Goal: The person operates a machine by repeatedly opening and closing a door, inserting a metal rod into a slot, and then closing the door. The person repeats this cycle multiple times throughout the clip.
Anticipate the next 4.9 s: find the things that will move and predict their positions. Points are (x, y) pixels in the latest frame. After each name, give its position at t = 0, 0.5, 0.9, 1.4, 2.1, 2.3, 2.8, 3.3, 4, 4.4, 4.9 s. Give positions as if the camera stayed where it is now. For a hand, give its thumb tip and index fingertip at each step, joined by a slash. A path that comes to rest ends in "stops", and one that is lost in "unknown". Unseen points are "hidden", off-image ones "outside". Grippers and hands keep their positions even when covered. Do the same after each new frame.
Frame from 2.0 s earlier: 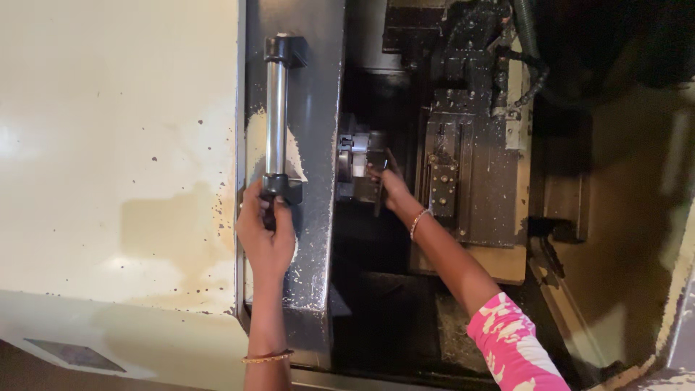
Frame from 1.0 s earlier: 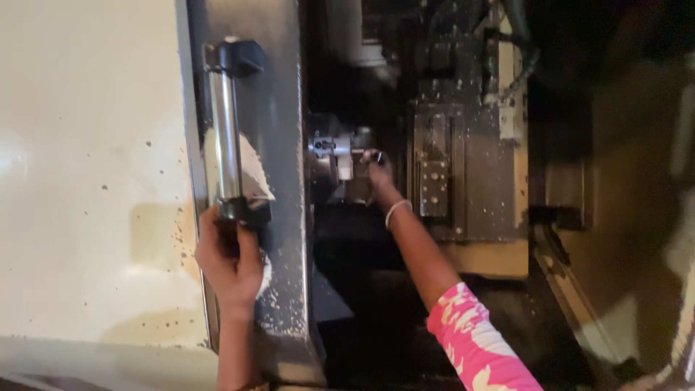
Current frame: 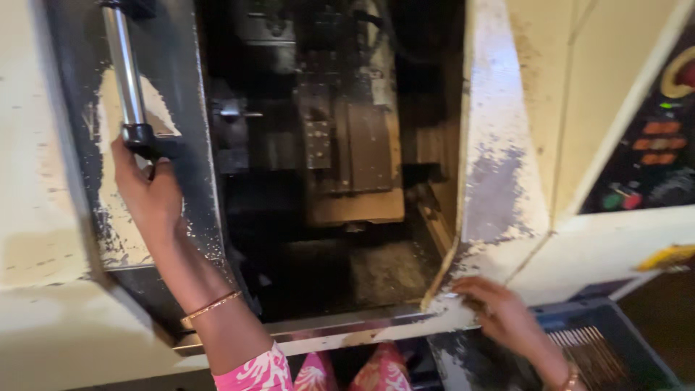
dark sliding machine door with windows and chrome handle: (147, 152) (215, 166) (267, 181) (332, 183) (405, 164) stops
shiny machined metal rod: (450, 295) (556, 242) (523, 226) (551, 290) (600, 270) (605, 268) (625, 260) (559, 291) (534, 293) (535, 300) (534, 299)
small dark metal gauge: hidden hidden hidden hidden (506, 333) (506, 325) (492, 345) (501, 330) (501, 326) (498, 327) (504, 325)
left hand: (165, 165)/(140, 131) (297, 160)/(275, 128) (375, 152)/(349, 120) (458, 157)/(423, 121) (516, 366)/(523, 349) (520, 362)/(525, 331) (487, 334)/(495, 338) (488, 310)/(498, 329) (488, 317)/(492, 336) (484, 316)/(488, 334) (490, 319)/(493, 338)
right hand: (469, 305)/(455, 291) (576, 254)/(575, 234) (596, 256)/(601, 236) (564, 323)/(574, 317) (578, 315)/(583, 313) (578, 314)/(582, 311) (591, 323)/(598, 316) (533, 358)/(524, 346) (514, 353)/(508, 348) (512, 354)/(502, 350) (511, 351)/(508, 357)

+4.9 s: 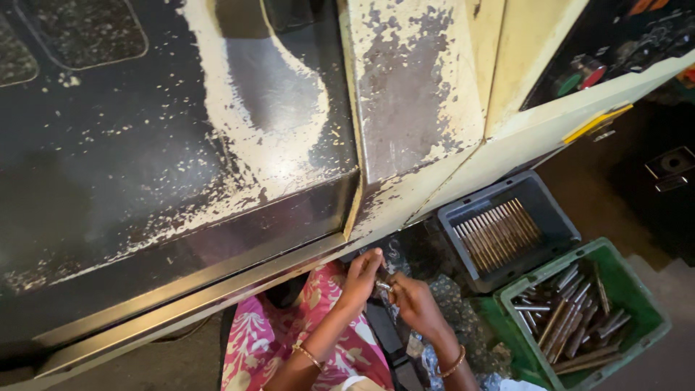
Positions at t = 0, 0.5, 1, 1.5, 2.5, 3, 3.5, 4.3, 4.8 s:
shiny machined metal rod: (384, 286) (438, 239) (508, 215) (516, 212) (546, 231) stops
dull metal rod: hidden hidden hidden hidden (596, 289) (595, 311) (597, 346) outside (605, 336)
small dark metal gauge: (380, 273) (355, 270) (358, 269) (362, 266) (399, 252) (399, 252) hidden hidden hidden
left hand: (379, 250)/(382, 267) (347, 246)/(353, 256) (370, 258)/(369, 266) (370, 261)/(368, 266) (420, 277)/(413, 251) (327, 239)/(340, 218) (247, 92)/(231, 55) outside outside
right hand: (394, 284)/(392, 291) (440, 249)/(438, 240) (503, 215)/(505, 208) (492, 224)/(503, 221) (562, 289)/(569, 294) (573, 318)/(587, 309) (597, 351)/(607, 350) outside (638, 344)/(639, 340)

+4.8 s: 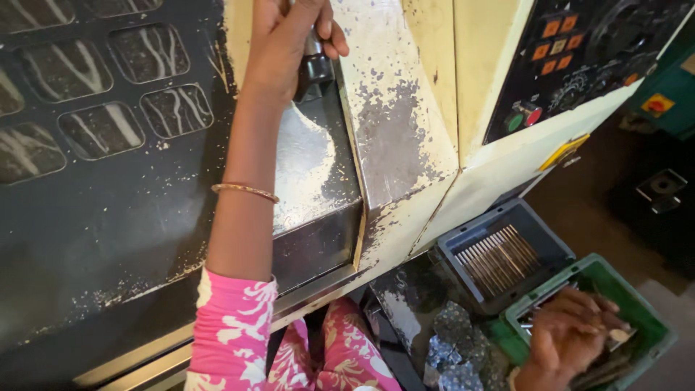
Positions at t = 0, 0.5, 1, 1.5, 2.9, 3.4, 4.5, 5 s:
dull metal rod: (586, 324) (508, 194) outside outside outside outside outside outside
left hand: outside/(319, 4) outside (313, 3)/(312, 5) (302, 3)/(303, 1) outside (298, 3)/outside (314, 16)/outside (312, 21)/outside
right hand: (612, 323)/(612, 320) (541, 205)/(523, 198) (357, 7)/outside outside outside outside outside outside

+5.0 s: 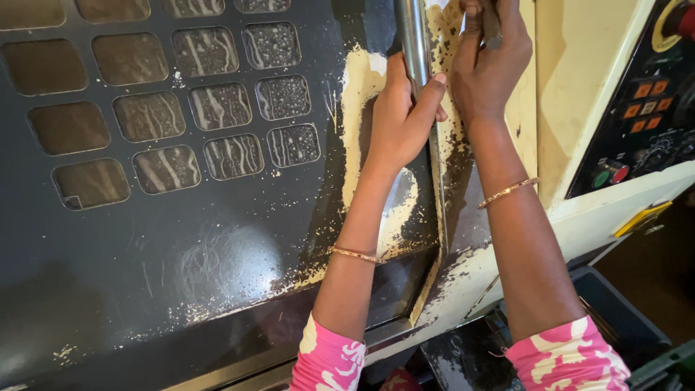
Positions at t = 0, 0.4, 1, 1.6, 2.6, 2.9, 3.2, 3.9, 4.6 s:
dull metal rod: (490, 17) (490, 20) (489, 23) (490, 25) (487, 30) (486, 31) (486, 33) stops
right hand: (479, 5)/(482, 3) (478, 5)/(481, 5) (475, 6)/(478, 8) (475, 15)/(477, 9) (470, 20)/(469, 24) (466, 21)/(472, 30) (464, 17)/(469, 35) (466, 26)/(474, 37) (467, 33)/(478, 31)

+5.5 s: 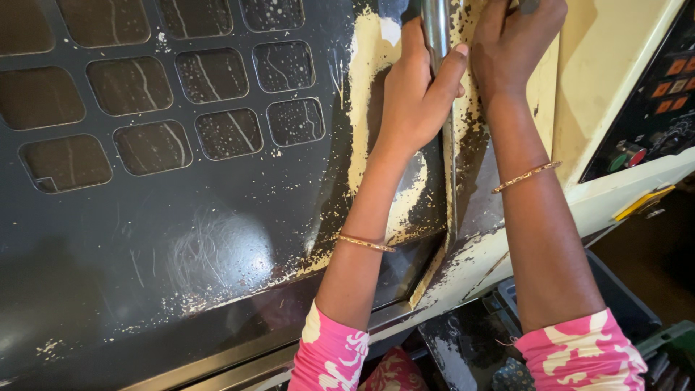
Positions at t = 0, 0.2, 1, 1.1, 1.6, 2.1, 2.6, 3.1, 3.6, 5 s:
dull metal rod: (528, 5) (527, 5) (528, 4) (527, 5) (525, 1) outside outside outside outside outside
left hand: (463, 49)/(438, 24) (464, 48)/(438, 23) (462, 48)/(439, 23) (463, 49)/(439, 25) (461, 50)/(438, 23) (463, 50)/(440, 23) (466, 52)/(443, 25) (469, 54)/(449, 29) (471, 57)/(451, 35) (470, 59)/(451, 38)
right hand: outside/(515, 1) outside/(513, 1) outside outside outside outside outside outside outside outside

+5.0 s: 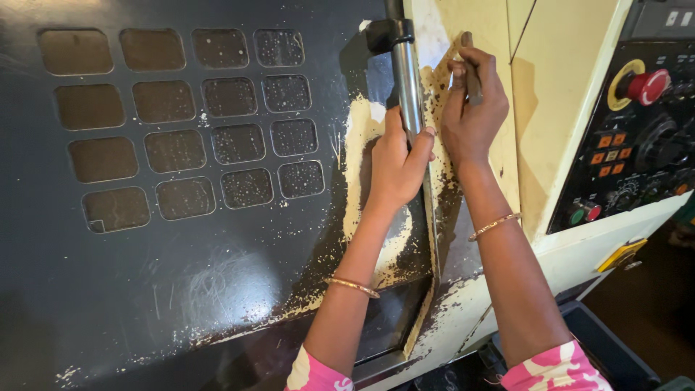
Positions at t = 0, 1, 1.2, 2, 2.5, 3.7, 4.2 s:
dull metal rod: (471, 68) (469, 68) (470, 66) (468, 67) (464, 70) (469, 82) (468, 85)

